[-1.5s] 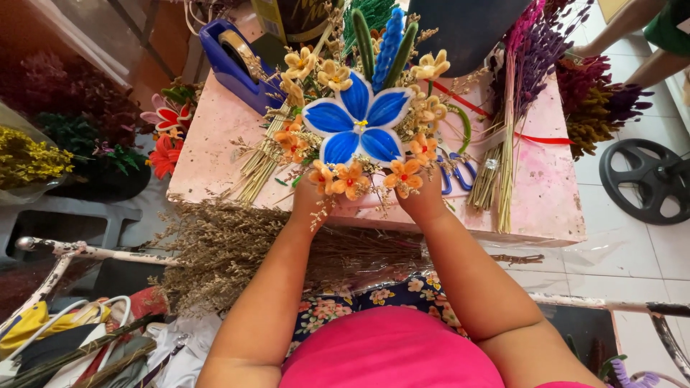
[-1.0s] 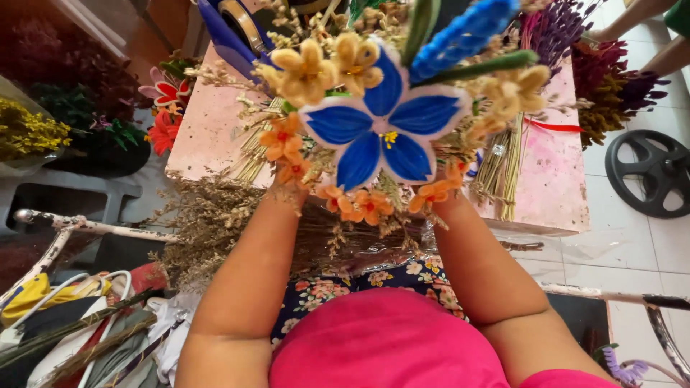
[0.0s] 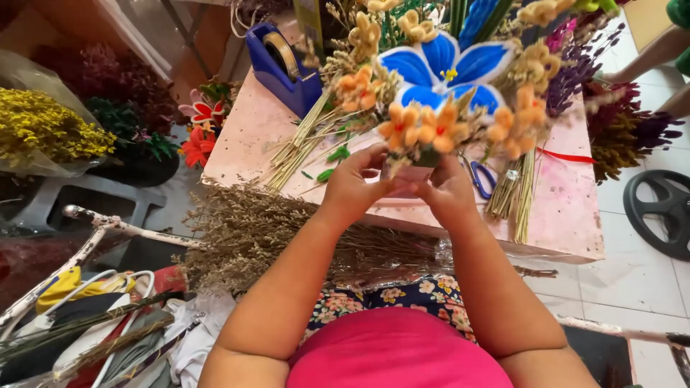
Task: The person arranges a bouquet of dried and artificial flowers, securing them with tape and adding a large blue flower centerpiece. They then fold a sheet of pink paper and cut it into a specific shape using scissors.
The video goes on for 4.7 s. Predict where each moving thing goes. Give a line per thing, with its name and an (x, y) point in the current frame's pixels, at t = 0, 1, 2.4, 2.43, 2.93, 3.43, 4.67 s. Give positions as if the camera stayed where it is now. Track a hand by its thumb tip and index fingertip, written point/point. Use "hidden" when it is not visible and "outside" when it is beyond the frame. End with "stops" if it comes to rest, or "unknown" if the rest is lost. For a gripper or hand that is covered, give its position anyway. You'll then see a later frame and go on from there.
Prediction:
bouquet with large blue flower: (442, 92) (460, 83) (443, 95) (440, 96) (440, 103) (592, 121) hidden
left hand: (402, 178)/(388, 145) (399, 135)/(395, 131) (387, 146)/(382, 130) (386, 146)/(381, 131) (388, 155)/(389, 144) (406, 247)/(412, 239) (400, 247)/(406, 243)
right hand: (407, 195)/(419, 148) (419, 173)/(433, 152) (400, 178)/(415, 164) (401, 178)/(416, 170) (399, 183)/(418, 189) (523, 216)/(532, 194) unknown

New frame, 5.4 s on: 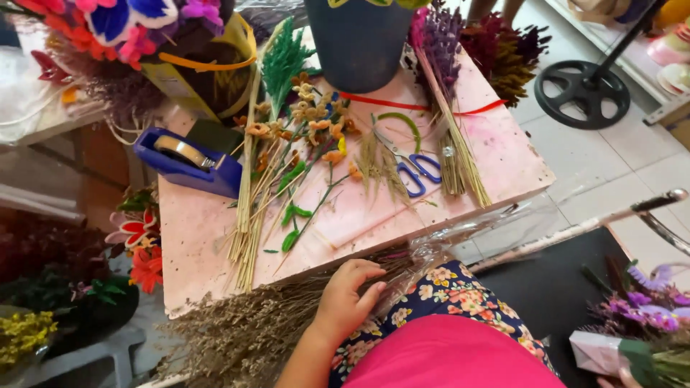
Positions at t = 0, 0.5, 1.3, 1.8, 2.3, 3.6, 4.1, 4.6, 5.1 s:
bundle of brown dried flowers in clear plastic: (275, 321) (275, 321) (294, 344) (244, 280) outside (41, 300) outside outside outside
left hand: (381, 284)/(384, 273) (388, 282)/(382, 255) (379, 311)/(364, 297) (433, 382)/(440, 356) (392, 343)/(364, 287) (70, 356)/(38, 312) outside outside outside
right hand: (644, 368)/(627, 361) (507, 352)/(509, 349) (383, 309)/(358, 278) (401, 274)/(390, 250) (400, 330)/(370, 311) (418, 309)/(407, 281) (411, 291)/(397, 270) (380, 268)/(368, 250) (350, 260)/(334, 241)

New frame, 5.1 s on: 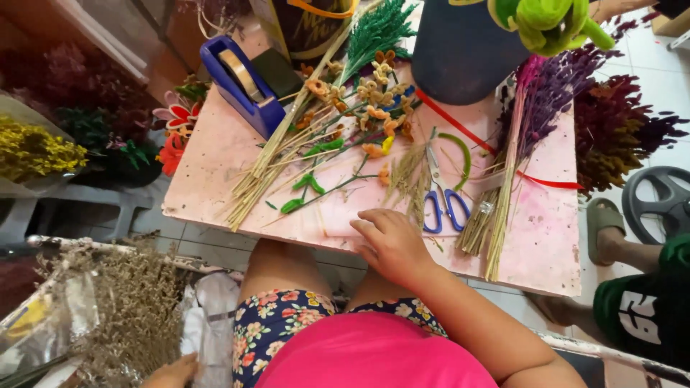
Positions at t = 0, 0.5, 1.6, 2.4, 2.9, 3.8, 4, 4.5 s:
bundle of brown dried flowers in clear plastic: (119, 323) (124, 274) stops
pink paper with gold border: (350, 216) (343, 184) (412, 111) (388, 34) (311, 127) (347, 163) (346, 160) (331, 143)
left hand: (200, 385)/(206, 360) (298, 253)/(310, 244) (405, 300)/(412, 286) (373, 259)/(393, 240) (287, 185)/(304, 180) (303, 206)/(308, 199) (301, 203)/(307, 197) (309, 200)/(324, 187)
right hand: (358, 246)/(353, 221) (374, 187)/(374, 184) (409, 155)/(413, 154) (430, 122)/(436, 121) (299, 190)/(308, 191) (450, 221)/(467, 199) (436, 227)/(449, 208) (416, 209)/(423, 190)

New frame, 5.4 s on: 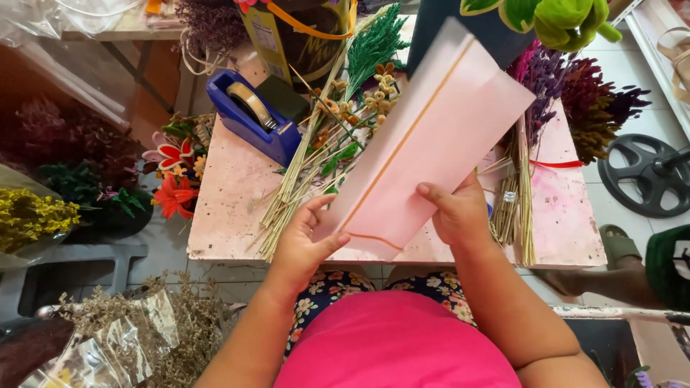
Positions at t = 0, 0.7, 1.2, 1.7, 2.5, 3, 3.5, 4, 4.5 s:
pink paper with gold border: (426, 145) (423, 151) (420, 151) (468, 109) (405, 130) (408, 137) (382, 164) (378, 161) (370, 157)
left hand: (349, 232)/(331, 196) (364, 206)/(355, 199) (353, 199)/(345, 197) (319, 201)/(329, 209) (362, 179)/(338, 165) (363, 183)/(323, 162) (339, 194)/(338, 205) (368, 189)/(371, 203) (374, 192)/(369, 196)
right hand: (417, 187)/(438, 154) (427, 182)/(443, 158) (424, 177)/(432, 164) (462, 146)/(464, 137) (415, 166)/(416, 154) (415, 166)/(416, 147) (393, 183)/(397, 188) (384, 177)/(388, 182) (388, 187)/(384, 202)

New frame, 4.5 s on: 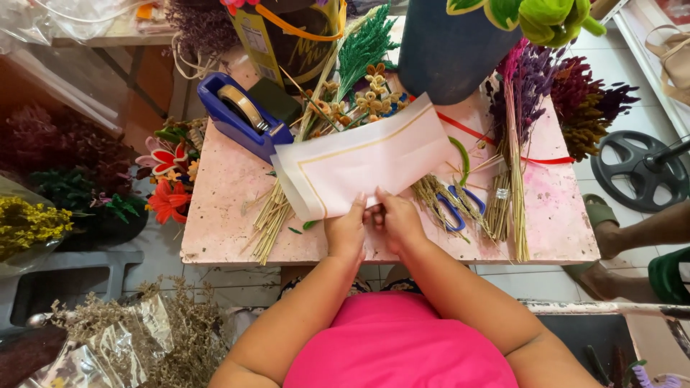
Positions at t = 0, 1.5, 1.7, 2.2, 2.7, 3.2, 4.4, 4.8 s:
pink paper with gold border: (361, 160) (366, 175) (345, 179) stops
blue-handled scissors: (453, 200) (453, 200) (453, 200) (453, 200) (453, 200) (453, 200) (444, 201) (465, 193)
left hand: (365, 193)/(361, 197) (341, 204)/(362, 221) (322, 205)/(346, 209) (317, 206)/(342, 208) (315, 205)/(343, 208) (316, 207)/(342, 208) (318, 206)/(345, 208) (321, 210)/(336, 200)
right hand: (380, 188)/(377, 203) (378, 202)/(373, 220) (385, 217)/(383, 219) (462, 214)/(470, 203) (469, 168)/(476, 145) (463, 194)/(466, 174) (453, 216)/(451, 183) (479, 204)/(479, 189)

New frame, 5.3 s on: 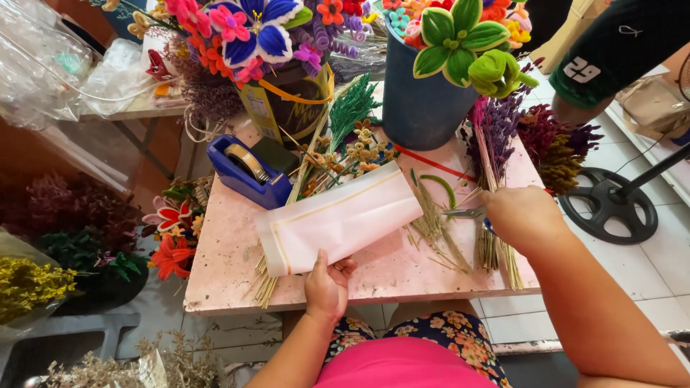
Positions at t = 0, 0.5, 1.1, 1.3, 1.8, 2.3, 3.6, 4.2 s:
pink paper with gold border: (339, 219) (338, 219) (339, 219) (341, 217) (342, 212) (295, 160) (326, 177) (335, 169)
blue-handled scissors: (477, 216) (490, 197) (499, 192) (474, 212) (404, 301) (392, 307) (395, 266) (395, 268)
left hand: (320, 251)/(335, 242) (320, 250)/(333, 242) (320, 250)/(334, 241) (321, 250)/(336, 243) (326, 243)/(346, 242) (301, 216)/(310, 190) (324, 238)/(347, 240) (322, 234)/(351, 228)
right hand: (510, 214)/(490, 206) (501, 222)/(502, 185) (493, 216)/(503, 185) (462, 241)/(468, 204) (409, 332)/(384, 298) (392, 334)/(376, 294) (391, 292)/(370, 242) (387, 303)/(370, 237)

